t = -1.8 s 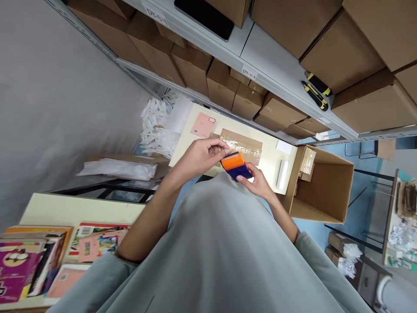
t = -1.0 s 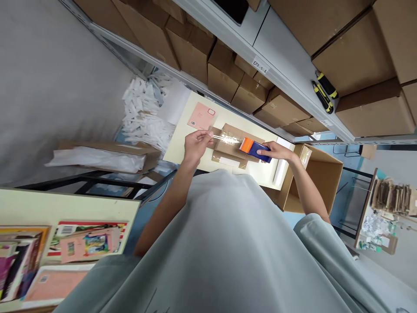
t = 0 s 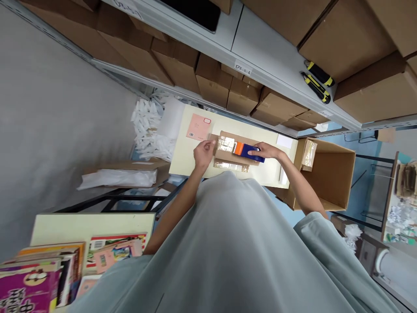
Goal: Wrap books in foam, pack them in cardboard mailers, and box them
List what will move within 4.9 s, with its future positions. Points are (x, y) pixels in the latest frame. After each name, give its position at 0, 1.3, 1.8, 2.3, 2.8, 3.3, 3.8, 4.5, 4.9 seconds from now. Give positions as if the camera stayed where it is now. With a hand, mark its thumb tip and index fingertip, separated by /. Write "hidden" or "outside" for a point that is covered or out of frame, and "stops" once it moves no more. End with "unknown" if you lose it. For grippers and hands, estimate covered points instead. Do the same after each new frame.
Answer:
orange and blue tape dispenser: (248, 151) (273, 159) (270, 155) (280, 70) (269, 45) (276, 51) stops
left hand: (216, 143)/(213, 141) (222, 144)/(218, 144) (227, 142)/(223, 137) (277, 95)/(288, 78) (264, 102)/(269, 85) (233, 145)/(222, 137) unknown
right hand: (246, 155)/(253, 157) (268, 163)/(275, 163) (271, 158)/(271, 159) (284, 89)/(283, 84) (283, 64)/(283, 49) (252, 151)/(261, 148) (262, 153)/(259, 147) (259, 170)/(261, 163) (257, 158)/(261, 155)

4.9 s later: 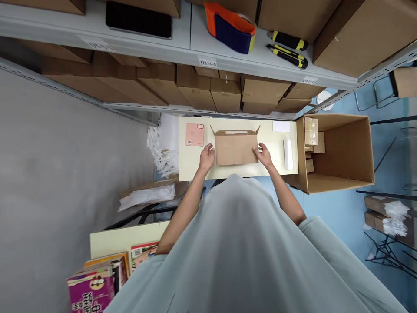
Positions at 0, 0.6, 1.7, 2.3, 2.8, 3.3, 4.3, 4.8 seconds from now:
small pink book: (195, 134) (195, 134) (195, 134) (195, 134) (195, 135) (190, 129) (240, 150) (241, 151)
white foam sheet: (169, 132) (169, 132) (169, 132) (169, 132) (171, 130) (188, 127) (238, 149) (240, 151)
left hand: (215, 149)/(214, 144) (216, 151)/(213, 150) (223, 156)/(227, 157) (182, 140)/(179, 134) (168, 137)/(170, 137) (185, 140)/(188, 140) (239, 144)/(235, 134) (237, 135)/(237, 136)
right hand: (253, 147)/(258, 143) (259, 149)/(257, 149) (256, 135)/(249, 131) (227, 130)/(224, 127) (196, 136)/(201, 135) (198, 137)/(197, 137) (244, 144)/(237, 144) (249, 145)/(243, 140)

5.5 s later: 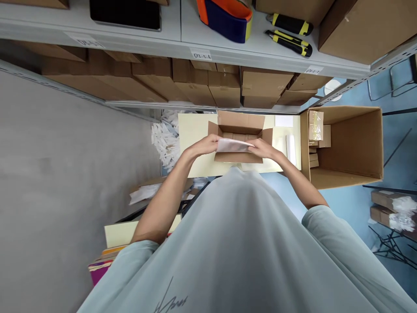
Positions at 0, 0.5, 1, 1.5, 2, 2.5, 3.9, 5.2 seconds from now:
orange and blue tape dispenser: (225, 17) (225, 17) (225, 17) (225, 17) (225, 17) (225, 17) (225, 17) (210, 89)
left hand: (230, 144)/(226, 149) (236, 136)/(234, 136) (232, 142)/(232, 139) (210, 144)/(205, 133) (226, 148)/(222, 135) (227, 137)/(226, 123) (213, 140)/(214, 135) (199, 124)/(196, 120)
right hand: (249, 148)/(243, 151) (246, 141)/(241, 139) (242, 149)/(241, 146) (272, 145)/(272, 141) (253, 150)/(254, 140) (255, 133)/(256, 126) (252, 140)/(253, 138) (198, 116)/(204, 109)

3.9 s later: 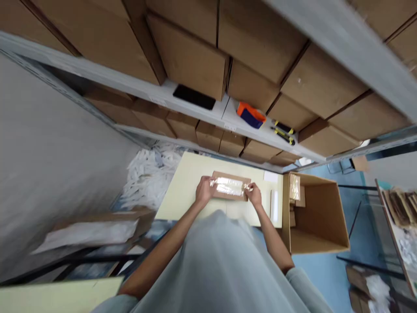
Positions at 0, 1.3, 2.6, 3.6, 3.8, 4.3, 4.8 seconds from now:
orange and blue tape dispenser: (251, 115) (236, 152) (213, 208) (239, 187) (238, 186) (237, 187) (251, 190)
left hand: (214, 184)/(215, 180) (223, 174)/(222, 172) (202, 195)/(201, 197) (201, 181)/(200, 183) (205, 182)/(203, 183) (214, 180)/(212, 181) (212, 182)/(210, 181)
right hand: (248, 190)/(248, 188) (228, 171)/(229, 165) (207, 214)/(214, 217) (235, 188)/(243, 191) (235, 188)/(243, 191) (234, 189)/(244, 191) (249, 195)/(256, 197)

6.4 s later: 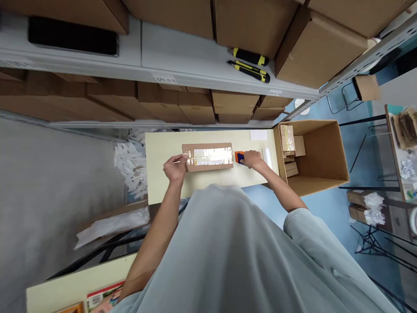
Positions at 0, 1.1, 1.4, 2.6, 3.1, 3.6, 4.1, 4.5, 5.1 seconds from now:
orange and blue tape dispenser: (242, 158) (180, 48) (189, 50) (189, 50) (189, 50) (189, 50) (181, 50) (193, 126) (204, 160)
small cardboard mailer box: (208, 156) (208, 156) (208, 156) (198, 156) (198, 159) (184, 156) (178, 152) stops
left hand: (185, 156)/(183, 157) (191, 97)/(192, 76) (168, 156)/(166, 151) (172, 180)/(176, 172) unknown
right hand: (241, 161)/(245, 162) (196, 58)/(192, 47) (229, 144)/(232, 133) (217, 170)/(219, 161) (211, 175)/(217, 165) (197, 171)/(204, 157) (188, 61)/(188, 47) (199, 136)/(199, 131) (204, 171)/(200, 166)

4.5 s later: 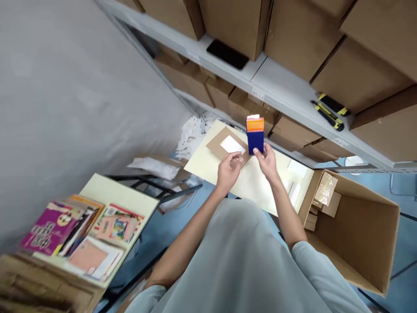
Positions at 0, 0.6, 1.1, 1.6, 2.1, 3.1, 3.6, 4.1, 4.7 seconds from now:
orange and blue tape dispenser: (255, 136) (247, 165) (247, 178) (249, 197) (263, 186) (263, 185) (261, 186) (242, 186) (247, 186)
left hand: (242, 159)/(242, 154) (237, 163)/(235, 152) (246, 167)/(244, 168) (237, 185)/(236, 188) (221, 175)/(220, 177) (232, 163)/(229, 162) (237, 155)/(228, 154) unknown
right hand: (256, 145)/(256, 141) (242, 175)/(240, 167) (245, 188)/(247, 186) (251, 205)/(256, 205) (264, 194)/(269, 193) (262, 191)/(266, 190) (259, 193)/(263, 190) (246, 194)/(244, 190) (253, 194)/(249, 187)

